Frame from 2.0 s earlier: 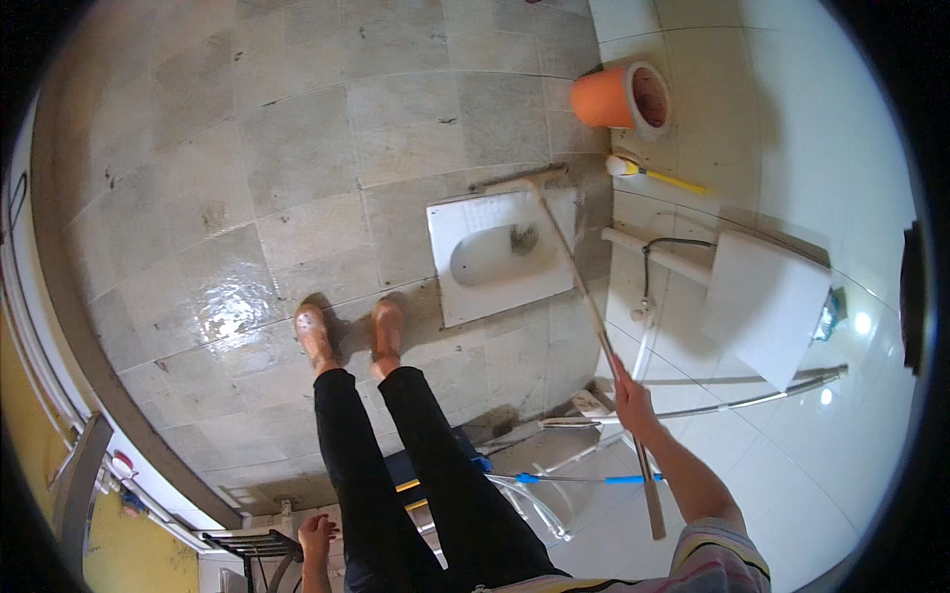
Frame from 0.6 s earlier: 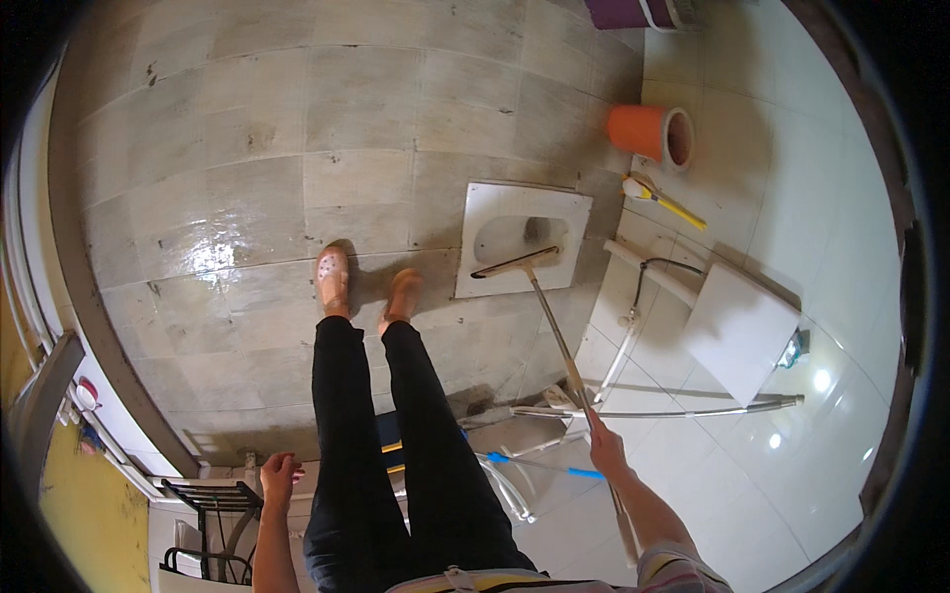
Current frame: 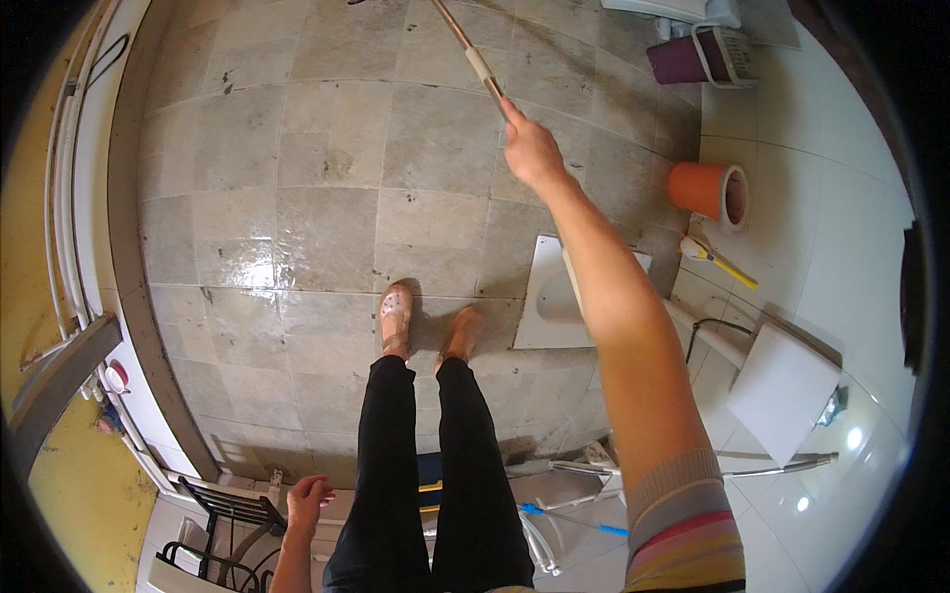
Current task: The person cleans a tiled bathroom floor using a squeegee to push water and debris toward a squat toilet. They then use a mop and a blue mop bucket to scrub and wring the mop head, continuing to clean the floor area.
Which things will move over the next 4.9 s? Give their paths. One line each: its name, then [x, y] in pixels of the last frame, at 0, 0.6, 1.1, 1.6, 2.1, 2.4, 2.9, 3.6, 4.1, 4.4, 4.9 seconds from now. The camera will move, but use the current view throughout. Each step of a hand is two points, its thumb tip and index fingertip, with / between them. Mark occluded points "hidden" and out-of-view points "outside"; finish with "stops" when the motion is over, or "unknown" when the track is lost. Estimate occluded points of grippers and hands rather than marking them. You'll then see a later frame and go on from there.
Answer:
long-handled floor squeegee: [479, 65] [619, 421] [670, 215] [647, 352] [721, 334] [729, 312] [731, 313] [732, 274] [706, 242] [705, 215] [680, 345]
orange waste bin with liner: [708, 193] [708, 193] [708, 193] [708, 193] [708, 193] [708, 193] [701, 171] [663, 137] [552, 80] stops
left hand: [319, 482]/[326, 479] [330, 470]/[336, 468] [297, 465]/[302, 463] [332, 450]/[339, 448] [327, 449]/[332, 447] [332, 455]/[337, 453] [342, 446]/[346, 445] [337, 446]/[341, 445] [326, 447]/[331, 446] [326, 443]/[331, 442] [336, 428]/[339, 428]
right hand: [511, 127]/[508, 97] [632, 494]/[637, 468] [665, 270]/[673, 251] [652, 421]/[657, 395] [729, 390]/[732, 368] [739, 369]/[741, 344] [744, 378]/[745, 348] [767, 354]/[760, 319] [714, 306]/[717, 285] [706, 250]/[707, 236] [686, 404]/[688, 383]

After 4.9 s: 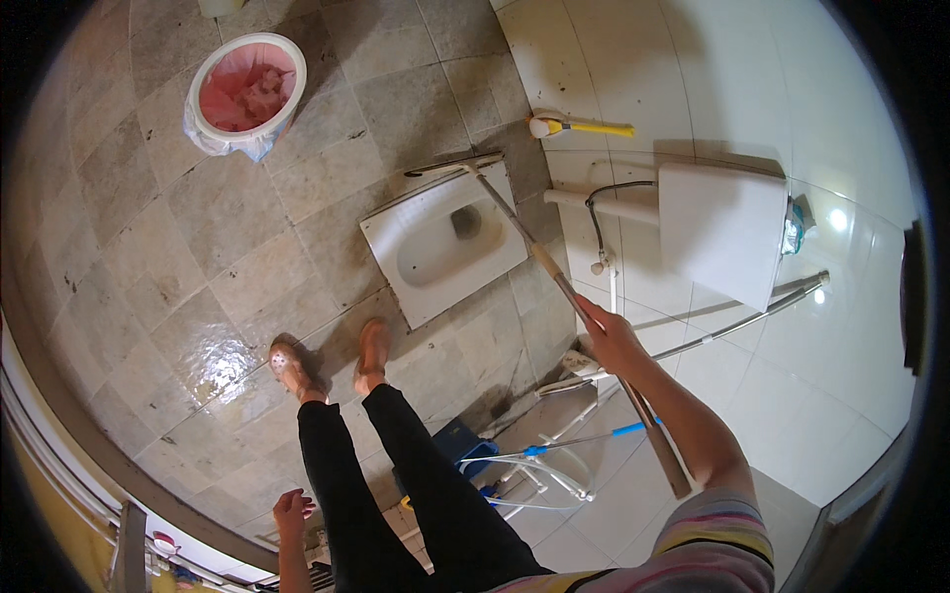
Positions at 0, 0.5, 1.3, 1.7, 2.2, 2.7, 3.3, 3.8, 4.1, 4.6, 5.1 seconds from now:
long-handled floor squeegee: [545, 259] [467, 118] [532, 264] [529, 323] [467, 147] [535, 359] [441, 212] [500, 321] [426, 262] [519, 370] [262, 242]
orange waste bin with liner: [246, 95] [246, 95] [246, 95] [246, 95] [246, 95] [246, 95] [246, 95] [246, 95] [246, 95] [246, 95] [243, 114]
left hand: [296, 494]/[300, 491] [283, 505]/[288, 502] [278, 495]/[283, 492] [281, 491]/[286, 487] [272, 497]/[276, 494] [280, 494]/[286, 490] [282, 505]/[286, 501] [295, 504]/[300, 499] [285, 513]/[290, 507] [316, 509]/[321, 504] [293, 516]/[297, 511]
right hand: [586, 320]/[578, 295] [489, 170]/[488, 154] [549, 329]/[551, 304] [546, 385]/[548, 361] [487, 211]/[487, 187] [577, 423]/[569, 398] [476, 286]/[470, 255] [552, 398]/[544, 368] [481, 337]/[468, 303] [586, 440]/[566, 413] [324, 321]/[305, 284]

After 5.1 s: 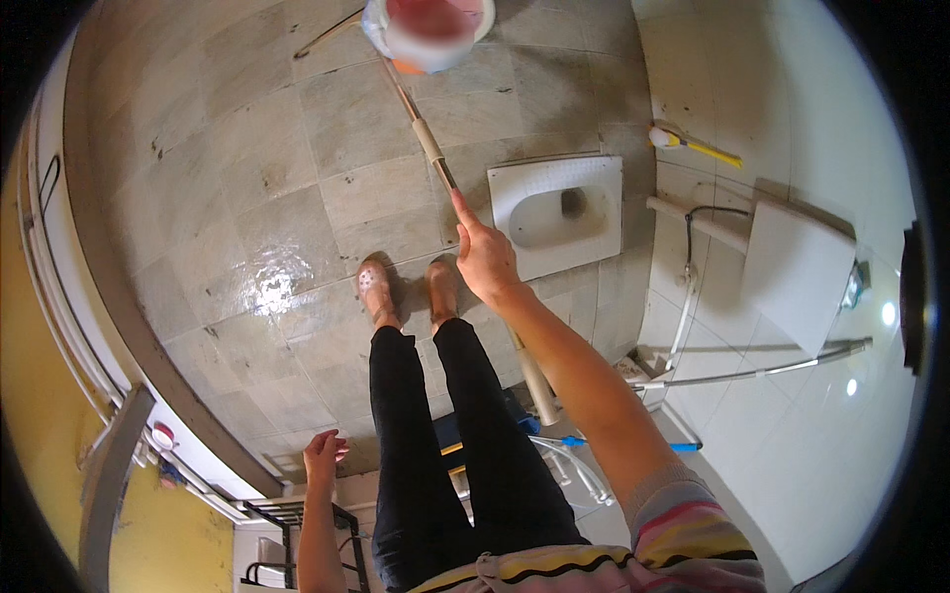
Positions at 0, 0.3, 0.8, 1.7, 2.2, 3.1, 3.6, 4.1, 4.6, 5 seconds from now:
long-handled floor squeegee: [427, 141] [474, 175] [586, 198] [441, 241] [464, 250] [468, 252] [469, 252] [468, 248] [471, 244] [472, 237]
orange waste bin with liner: [426, 28] [466, 38] [580, 80] [594, 74] [583, 74] [583, 76] [583, 79] [585, 79] [611, 84] [615, 79]
left hand: [333, 436]/[338, 432] [339, 431]/[345, 428] [333, 433]/[338, 430] [478, 261]/[479, 266] [496, 265]/[498, 271] [499, 265]/[499, 271] [500, 264]/[502, 269] [500, 262]/[500, 266] [504, 258]/[504, 263] [508, 253]/[507, 257]
right hand: [464, 233]/[460, 192] [509, 262]/[509, 225] [611, 276]/[613, 246] [550, 253]/[556, 248] [578, 92]/[583, 98] [580, 94]/[586, 98] [576, 98]/[580, 100] [577, 104]/[581, 100] [628, 120]/[629, 117] [599, 185]/[598, 189]

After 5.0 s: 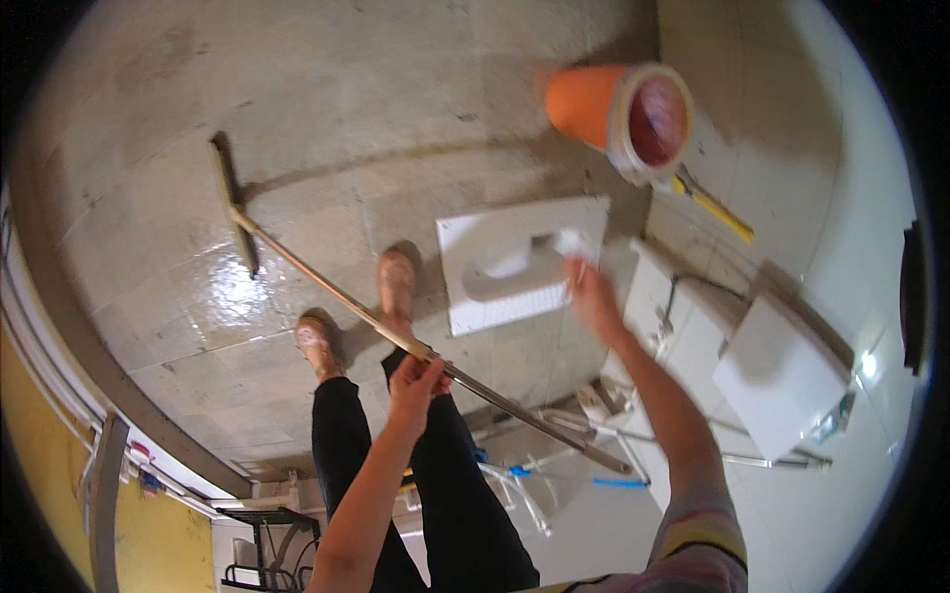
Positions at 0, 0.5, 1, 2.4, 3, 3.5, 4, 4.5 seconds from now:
long-handled floor squeegee: [399, 337] [367, 242] [348, 89] [261, 58] [67, 174] [67, 126] [134, 43] [187, 19]
left hand: [438, 359]/[438, 360] [432, 396]/[435, 377] [356, 448]/[362, 435] [282, 424]/[315, 382] [71, 166]/[77, 164] [77, 113]/[79, 109] [133, 23]/[143, 23] [179, 1]/[188, 5]
right hand: [566, 270]/[565, 268] [471, 352]/[452, 311] [427, 166]/[405, 122] [287, 220]/[312, 141] [103, 135]/[121, 125] outside unknown

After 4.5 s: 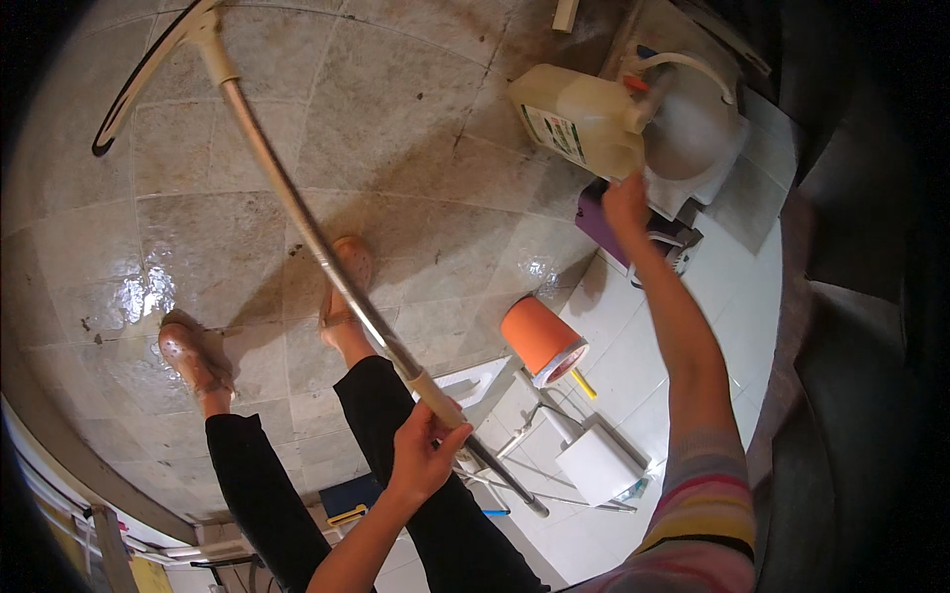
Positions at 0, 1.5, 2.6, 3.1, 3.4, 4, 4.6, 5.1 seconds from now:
long-handled floor squeegee: [427, 393] [366, 418] [175, 213] hidden hidden hidden [159, 550] hidden
left hand: [468, 429]/[454, 411] [283, 564]/[273, 542] [239, 344]/[212, 302] unknown
right hand: [606, 183]/[615, 178] [383, 533]/[380, 495] outside unknown

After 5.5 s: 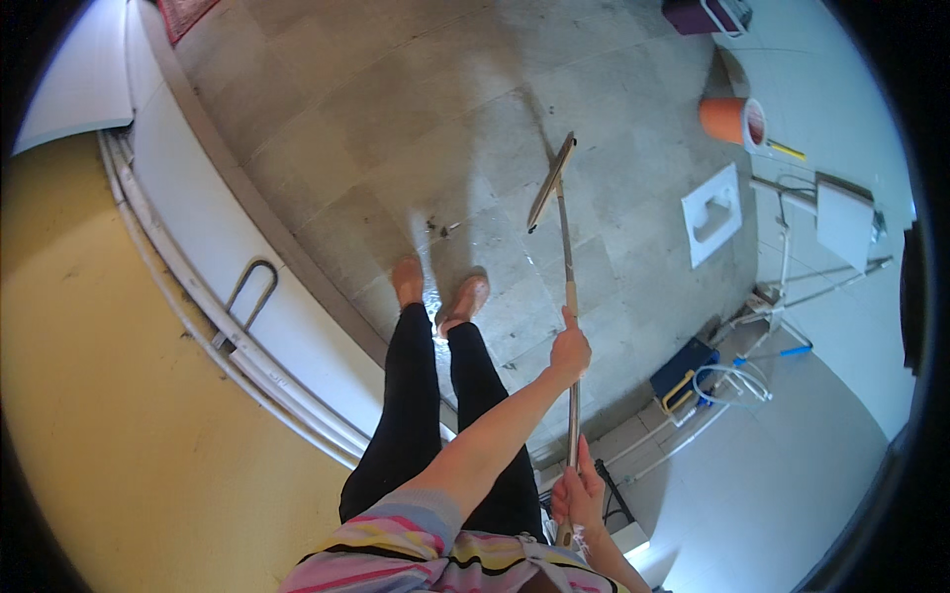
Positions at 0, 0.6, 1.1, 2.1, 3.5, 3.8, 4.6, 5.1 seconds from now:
long-handled floor squeegee: [572, 298] [325, 207] [613, 300] [555, 344] [688, 357] [580, 425] [683, 382] [563, 450]
left hand: [574, 340]/[553, 307] [334, 226]/[322, 215] [606, 339]/[594, 303] [572, 363]/[546, 349] [690, 369]/[674, 354] [582, 418]/[567, 415] [696, 392]/[678, 377] [571, 439]/[557, 441]
right hand: [565, 471]/[580, 440] [402, 355]/[396, 322] [613, 442]/[612, 423] [622, 459]/[617, 439] [707, 454]/[708, 436] [657, 474]/[647, 460] [709, 472]/[710, 455] [643, 477]/[632, 466]

